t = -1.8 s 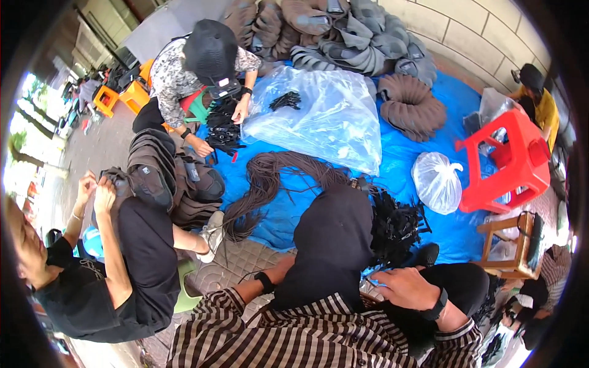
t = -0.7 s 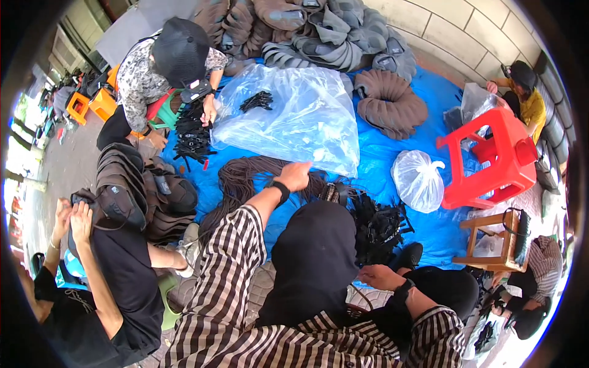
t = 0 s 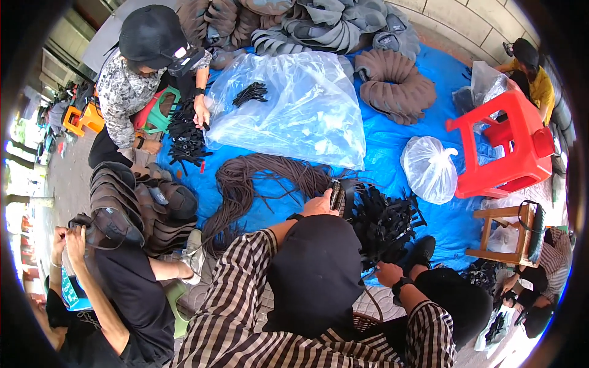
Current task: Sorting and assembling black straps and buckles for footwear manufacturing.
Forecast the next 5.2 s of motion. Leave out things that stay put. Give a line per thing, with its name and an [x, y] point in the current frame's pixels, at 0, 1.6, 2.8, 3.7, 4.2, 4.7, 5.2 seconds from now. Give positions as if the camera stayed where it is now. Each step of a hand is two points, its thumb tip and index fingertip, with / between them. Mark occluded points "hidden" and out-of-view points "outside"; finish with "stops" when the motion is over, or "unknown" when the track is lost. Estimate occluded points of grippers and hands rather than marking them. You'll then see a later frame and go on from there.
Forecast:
brown patterned bag with black strap: [339, 198] [345, 216] [330, 214] [309, 213] [268, 209] [276, 212] [269, 213]
left hand: [336, 211]/[327, 188] [354, 230]/[356, 213] [313, 213]/[304, 197] [300, 204]/[300, 193] [268, 215]/[258, 195] [275, 214]/[271, 195] [311, 219]/[321, 208]
right hand: [375, 273]/[378, 268] [355, 269]/[354, 267] [356, 257]/[360, 259] [334, 280]/[333, 279] [339, 275]/[339, 274] [316, 254]/[319, 258] [304, 230]/[306, 226]

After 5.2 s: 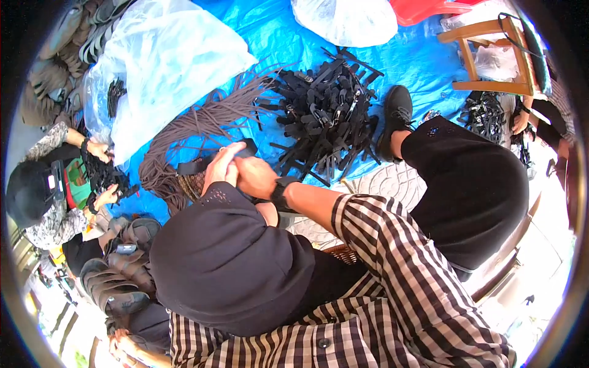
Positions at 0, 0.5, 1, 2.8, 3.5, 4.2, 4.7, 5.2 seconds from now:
bunch of black buckle straps: hidden hidden hidden [264, 118] [250, 108] [264, 137] [255, 105] [240, 99]
black strap with buckle: hidden hidden hidden [310, 125] [286, 127] [287, 97] [295, 92] [272, 95]
left hand: [233, 162]/[235, 142] [247, 142]/[248, 134] [257, 172]/[262, 162] [267, 128]/[271, 116] [248, 114]/[249, 102] [265, 121]/[276, 129] [261, 114]/[269, 119] [249, 109]/[257, 104]
right hand: [240, 175]/[239, 168] [334, 164]/[340, 164] [336, 149]/[342, 144] [306, 127]/[301, 125] [283, 117]/[277, 119] [283, 107]/[279, 109] [294, 98]/[284, 99] [272, 101]/[268, 101]

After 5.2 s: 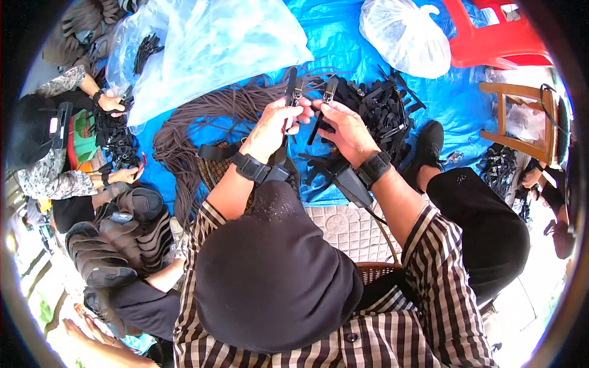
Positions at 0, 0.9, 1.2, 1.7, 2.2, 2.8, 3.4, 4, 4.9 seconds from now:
bunch of black buckle straps: [293, 94] [290, 113] [294, 121] [314, 153] [291, 132] [282, 141] [282, 133] [265, 120] [270, 120]
black strap with buckle: hidden hidden hidden hidden [332, 164] [317, 172] [286, 159] hidden hidden
left hand: [300, 107]/[308, 104] [298, 119]/[305, 118] [301, 135]/[303, 136] [320, 157]/[318, 152] [303, 146]/[301, 150] [292, 151]/[293, 153] [291, 138]/[293, 140] [268, 125]/[280, 122] [279, 132]/[285, 127]
right hand: [327, 106]/[321, 104] [332, 168]/[333, 159] [332, 168]/[331, 160] [325, 164]/[325, 162] [328, 178]/[335, 176] [315, 185]/[322, 189] [290, 168]/[293, 174] [306, 143]/[313, 142] [301, 120]/[301, 121]

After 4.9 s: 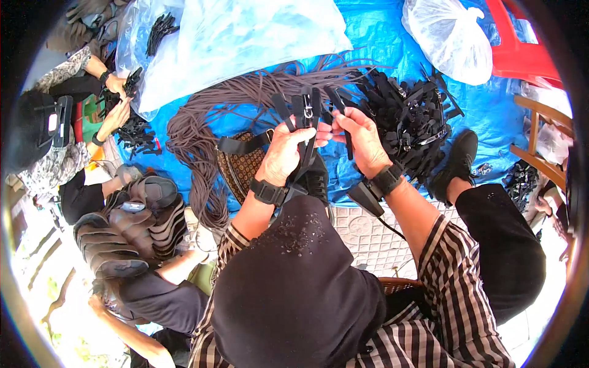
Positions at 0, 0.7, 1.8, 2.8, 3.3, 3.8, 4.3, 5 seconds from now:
bunch of black buckle straps: [303, 113] [302, 111] [298, 108] [280, 106] [324, 118] [305, 128] [306, 114] [292, 109]
black strap with buckle: [341, 110] [332, 116] [352, 116] hidden hidden hidden hidden hidden
black strap with buckle: hidden hidden hidden [329, 117] [351, 116] [352, 135] [323, 138] hidden
left hand: [312, 128]/[318, 122] [313, 125]/[325, 115] [309, 123]/[315, 112] [297, 116]/[295, 116] [328, 132]/[329, 125] [316, 138]/[319, 145] [317, 126]/[320, 123] [312, 120]/[314, 119]
right hand: [338, 116]/[337, 117] [327, 115]/[323, 111] [344, 128]/[342, 125] [332, 130]/[340, 120] [348, 127]/[350, 125] [347, 139]/[342, 141] [321, 125]/[318, 121] [351, 97]/[350, 99]

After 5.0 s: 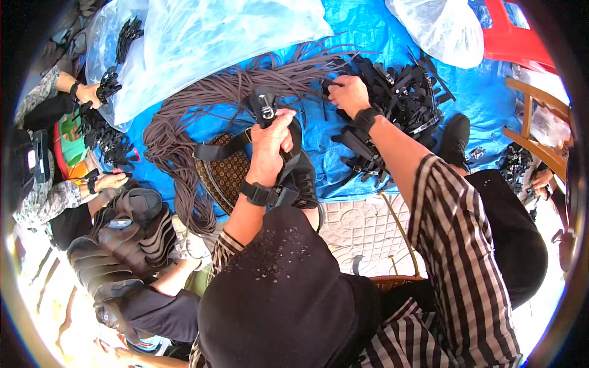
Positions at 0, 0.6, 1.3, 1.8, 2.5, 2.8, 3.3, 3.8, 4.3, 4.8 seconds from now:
bunch of black buckle straps: [265, 107] [273, 114] [267, 125] [269, 124] [299, 119] [298, 127] [259, 106] [287, 106] [351, 96] [343, 102]
black strap with buckle: [328, 87] [338, 128] hidden hidden hidden hidden hidden hidden hidden hidden
black strap with buckle: hidden hidden hidden hidden [333, 125] [316, 126] hidden hidden hidden hidden
left hand: [288, 117]/[290, 116] [295, 125]/[299, 117] [283, 136]/[284, 134] [288, 135]/[292, 133] [315, 136]/[321, 138] [311, 142]/[310, 150] [278, 118]/[275, 134] [312, 125]/[304, 129] [368, 122]/[364, 124] [362, 127]/[358, 129]
right hand: [328, 87]/[328, 89] [352, 123]/[348, 133] [334, 167]/[337, 164] [339, 143]/[338, 136] [336, 115]/[348, 123] [316, 125]/[321, 130] [383, 157]/[385, 161] [421, 153]/[420, 158] [427, 148]/[429, 150] [393, 156]/[398, 154]

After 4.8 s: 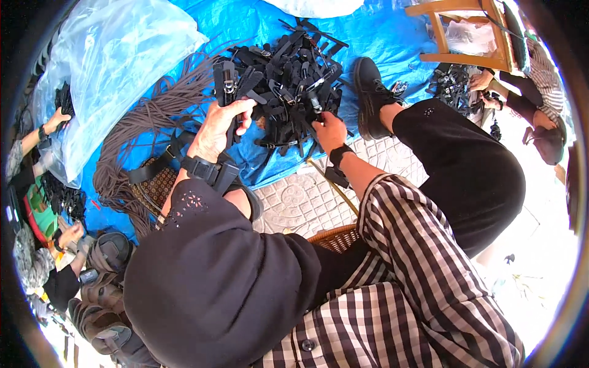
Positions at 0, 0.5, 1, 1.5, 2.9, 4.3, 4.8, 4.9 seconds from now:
bunch of black buckle straps: [227, 86] [239, 87] [243, 89] [230, 92] [216, 89] [212, 95] stops
left hand: [251, 101]/[251, 105] [261, 104]/[259, 110] [267, 103]/[267, 108] [241, 101]/[247, 106] [238, 95]/[240, 100] [232, 104]/[233, 102] [231, 108]/[233, 114] [230, 110]/[230, 114]
right hand: [314, 121]/[320, 118] [324, 112]/[333, 111] [314, 98]/[318, 104] [240, 113]/[246, 113] [330, 88]/[332, 94] [234, 116]/[238, 116] [251, 91]/[254, 94] [283, 51]/[288, 55]

